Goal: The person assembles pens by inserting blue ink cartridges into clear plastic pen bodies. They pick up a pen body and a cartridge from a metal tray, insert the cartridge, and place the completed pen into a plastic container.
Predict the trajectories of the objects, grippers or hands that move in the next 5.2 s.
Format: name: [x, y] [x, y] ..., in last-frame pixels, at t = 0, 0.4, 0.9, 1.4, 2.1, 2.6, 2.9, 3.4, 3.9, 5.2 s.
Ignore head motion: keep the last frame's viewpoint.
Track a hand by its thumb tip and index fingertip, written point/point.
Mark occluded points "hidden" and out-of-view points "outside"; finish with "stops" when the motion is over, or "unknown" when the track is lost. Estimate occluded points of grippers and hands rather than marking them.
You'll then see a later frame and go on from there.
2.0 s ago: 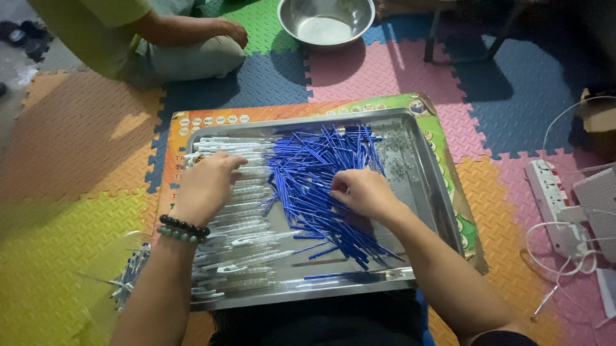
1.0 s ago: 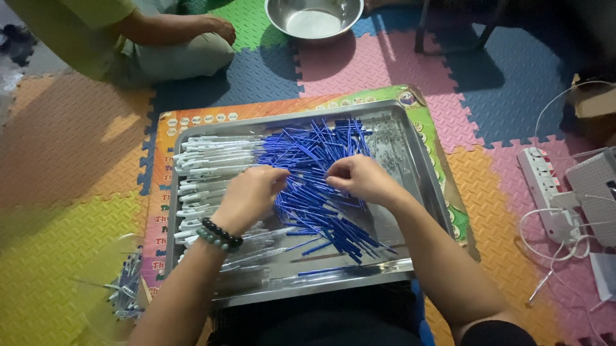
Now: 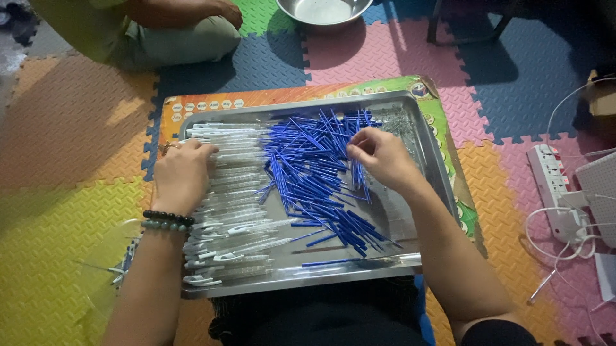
clear pen body with white clip: hidden [223, 154] [284, 144] [319, 187] [322, 189] [319, 189] [324, 191] [328, 195] [311, 178] [322, 193]
blue ink cartridge: hidden hidden hidden hidden hidden hidden [353, 142] [356, 129] [328, 150] [337, 142]
left hand: [203, 163]/[219, 155] [213, 159]/[212, 150] [272, 146]/[266, 129] [321, 175]/[318, 153] [332, 187]/[332, 163] [326, 180]/[325, 157] [326, 187]/[326, 157] [334, 196]/[335, 165] [314, 175]/[310, 144] [328, 189]/[327, 159]
right hand: [349, 152]/[348, 147] [389, 148]/[392, 146] [383, 171]/[388, 169] [373, 154]/[374, 147] [332, 157]/[336, 149] [350, 155]/[346, 143] [353, 139]/[348, 123] [359, 125]/[364, 109] [332, 154]/[332, 148] [339, 140]/[340, 125]

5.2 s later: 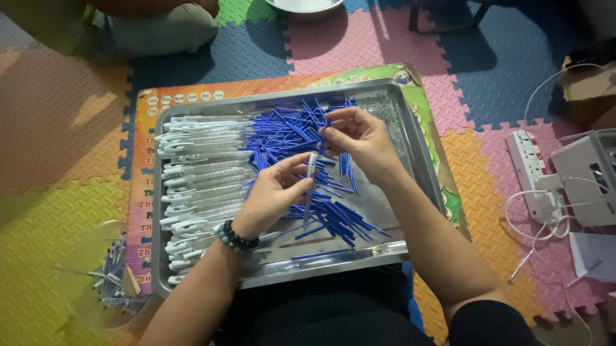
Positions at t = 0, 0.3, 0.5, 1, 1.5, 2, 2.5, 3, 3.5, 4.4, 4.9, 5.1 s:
clear pen body with white clip: [309, 187] [310, 187] [308, 185] [308, 182] [307, 188] [296, 178] [39, 237] hidden hidden hidden hidden hidden
blue ink cartridge: [322, 135] [320, 140] [319, 143] [316, 150] [309, 181] [296, 180] [41, 239] hidden hidden hidden hidden hidden
left hand: [314, 183]/[313, 152] [314, 183]/[314, 153] [315, 183]/[316, 159] [313, 179]/[314, 158] [311, 180]/[314, 160] [298, 171]/[297, 142] [30, 225]/[18, 223] [65, 253]/[29, 252] [171, 192]/[171, 182] [315, 175]/[313, 153] stops
right hand: [324, 132]/[325, 117] [321, 135]/[322, 120] [322, 135]/[322, 124] [319, 138]/[318, 134] [314, 149]/[314, 149] [337, 125]/[336, 116] [366, 159]/[370, 160] [363, 150]/[363, 145] [362, 148]/[354, 138] [321, 145]/[324, 133] [317, 156]/[319, 147] [316, 160]/[315, 155]

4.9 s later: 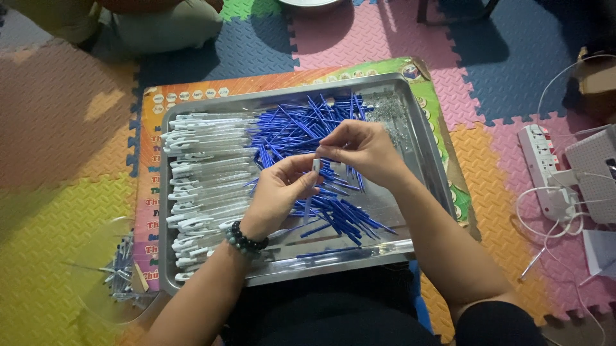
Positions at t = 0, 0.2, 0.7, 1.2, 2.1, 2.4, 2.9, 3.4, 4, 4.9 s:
blue ink cartridge: hidden hidden hidden hidden hidden hidden [346, 137] [326, 145] [328, 153] [314, 189]
left hand: [317, 174]/[317, 155] [316, 172]/[315, 151] [309, 168]/[308, 141] [318, 178]/[320, 155] [314, 173]/[315, 146] [305, 167]/[304, 136] [303, 165]/[303, 141] [316, 176]/[320, 154] [320, 181]/[324, 159] [318, 176]/[321, 160]
right hand: [319, 152]/[321, 143] [318, 156]/[318, 151] [342, 151]/[343, 127] [343, 116]/[355, 83] [349, 157]/[355, 155] [351, 165]/[360, 164] [342, 132]/[344, 122] [332, 132]/[327, 126] [329, 137]/[331, 134] [317, 155]/[319, 156]

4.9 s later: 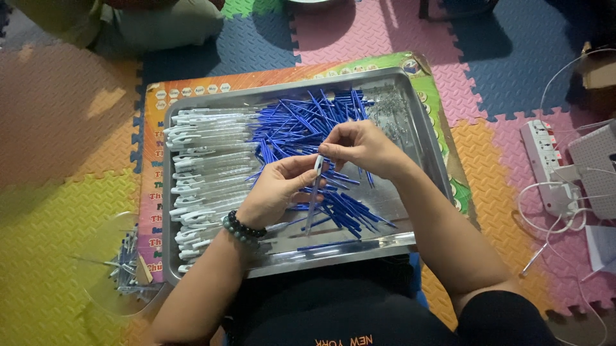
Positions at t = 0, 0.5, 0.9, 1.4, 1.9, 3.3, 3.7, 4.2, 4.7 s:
clear pen body with white clip: [314, 190] [315, 192] [316, 193] [312, 186] [89, 193] hidden hidden hidden hidden
clear pen body with white clip: hidden hidden hidden hidden hidden [214, 158] [316, 176] [322, 182] [316, 175]
blue ink cartridge: [315, 185] [315, 190] [316, 193] [312, 188] [93, 195] hidden hidden hidden hidden
left hand: [318, 172]/[322, 155] [319, 173]/[323, 157] [321, 173]/[325, 159] [311, 166]/[308, 136] [62, 183]/[22, 167] [201, 163]/[193, 149] [315, 161]/[311, 133] [326, 174]/[324, 151] [316, 164]/[314, 135]
right hand: [317, 150]/[320, 152] [318, 152]/[322, 155] [317, 154]/[316, 155] [346, 125]/[344, 121] [365, 150]/[374, 149] [357, 136]/[355, 127] [338, 133]/[337, 124] [325, 142]/[328, 135] [358, 122]/[357, 117]

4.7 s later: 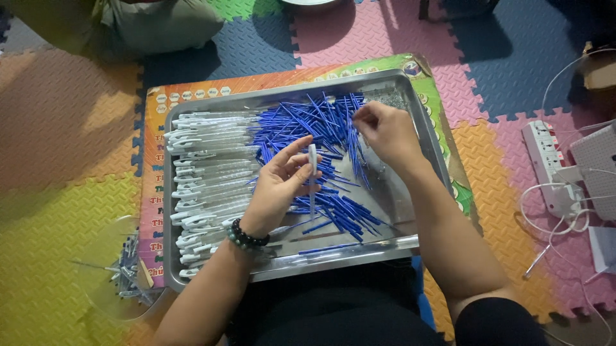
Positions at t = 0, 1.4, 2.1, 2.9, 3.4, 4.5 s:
clear pen body with white clip: [313, 178] [321, 188] [305, 171] [319, 187] [321, 189] [322, 191]
blue ink cartridge: hidden hidden hidden [331, 143] [331, 149] [322, 189]
left hand: [313, 166]/[311, 137] [324, 181]/[328, 153] [300, 159]/[291, 124] [322, 179]/[326, 156] stops
right hand: [355, 124]/[354, 119] [339, 116]/[344, 89] [348, 200]/[350, 193] [335, 131]/[341, 123] [331, 135]/[332, 128] [322, 152]/[324, 153]

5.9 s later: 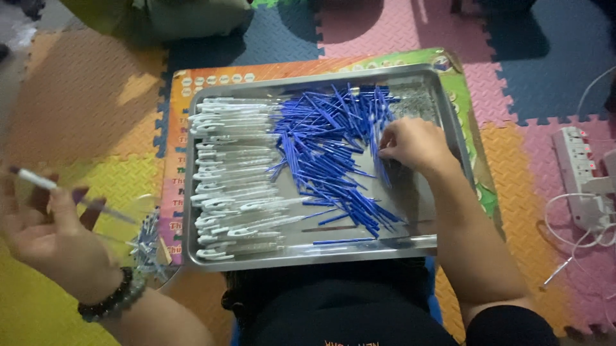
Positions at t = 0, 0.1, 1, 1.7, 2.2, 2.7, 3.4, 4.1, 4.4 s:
clear pen body with white clip: [75, 197] [79, 221] hidden hidden hidden hidden hidden hidden hidden
clear pen body with white clip: hidden hidden hidden [227, 139] [321, 150] [319, 152] [336, 169] [332, 169] [328, 162]
blue ink cartridge: [75, 197] [79, 221] hidden hidden hidden hidden hidden hidden hidden
left hand: [58, 187]/[7, 172] [65, 211]/[17, 207] [189, 182]/[187, 173] [200, 131]/[198, 117] [342, 144]/[340, 135] [338, 148]/[338, 132] [341, 154]/[345, 133] [341, 157]/[345, 136] [327, 144]/[331, 119]
right hand: [381, 154]/[384, 148] [381, 155]/[386, 151] [374, 143]/[376, 132] [368, 125]/[369, 122] [347, 132]/[348, 128] [347, 133]/[348, 130] [347, 125]/[351, 118] [344, 138]/[344, 134] [380, 120]/[381, 119]

